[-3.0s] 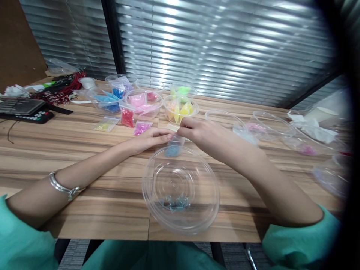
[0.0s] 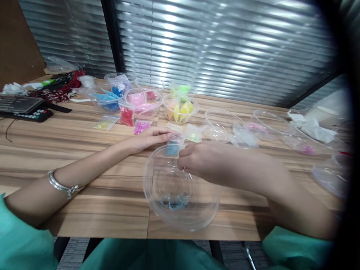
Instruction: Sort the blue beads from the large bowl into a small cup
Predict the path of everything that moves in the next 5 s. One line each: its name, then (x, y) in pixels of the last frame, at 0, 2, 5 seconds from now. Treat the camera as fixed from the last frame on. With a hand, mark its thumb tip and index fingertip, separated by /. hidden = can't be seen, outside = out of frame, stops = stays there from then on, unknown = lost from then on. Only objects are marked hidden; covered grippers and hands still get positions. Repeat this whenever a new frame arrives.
left hand: (173, 137)/(181, 138) (172, 140)/(175, 141) (173, 138)/(180, 137)
right hand: (194, 160)/(192, 176) (190, 144)/(169, 149) unknown

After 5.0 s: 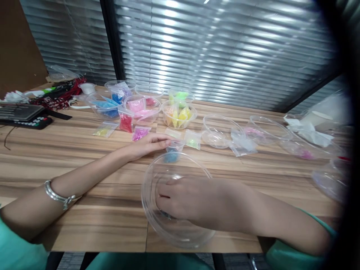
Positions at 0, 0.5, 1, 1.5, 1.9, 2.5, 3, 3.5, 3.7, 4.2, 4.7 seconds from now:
small clear bag of blue beads: (173, 152) (173, 151) (172, 153) (172, 148) (170, 149) (170, 149) (169, 150) (172, 142) (172, 139) (178, 138) (177, 139)
left hand: (173, 144)/(180, 143) (171, 143)/(178, 142) (170, 143)/(177, 141) (169, 139)/(175, 140) (168, 139)/(173, 139) (167, 138)/(172, 139) (165, 137)/(170, 138) (165, 132)/(167, 129) (167, 134)/(166, 130) (170, 140)/(169, 136) (171, 147)/(171, 131)

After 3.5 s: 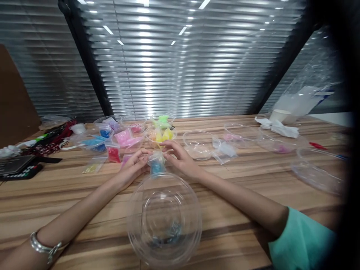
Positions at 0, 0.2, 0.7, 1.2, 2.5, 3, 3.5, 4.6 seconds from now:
left hand: (149, 157)/(151, 154) (151, 159)/(151, 154) (154, 164)/(154, 160) (157, 170)/(155, 154) (175, 243)/(187, 240) unknown
right hand: (163, 154)/(159, 146) (161, 162)/(157, 150) (159, 167)/(155, 152) (158, 169)/(155, 152) (158, 173)/(154, 152) stops

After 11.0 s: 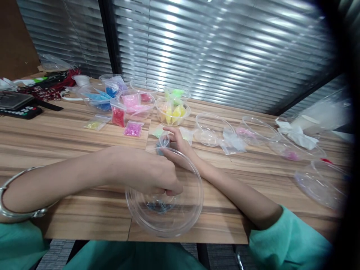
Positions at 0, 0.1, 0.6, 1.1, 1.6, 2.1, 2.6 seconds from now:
left hand: (161, 182)/(161, 195) (162, 180)/(161, 195) (165, 174)/(157, 185) (168, 154)/(169, 164) (159, 132)/(163, 143) (154, 128)/(168, 142) (167, 129)/(168, 135)

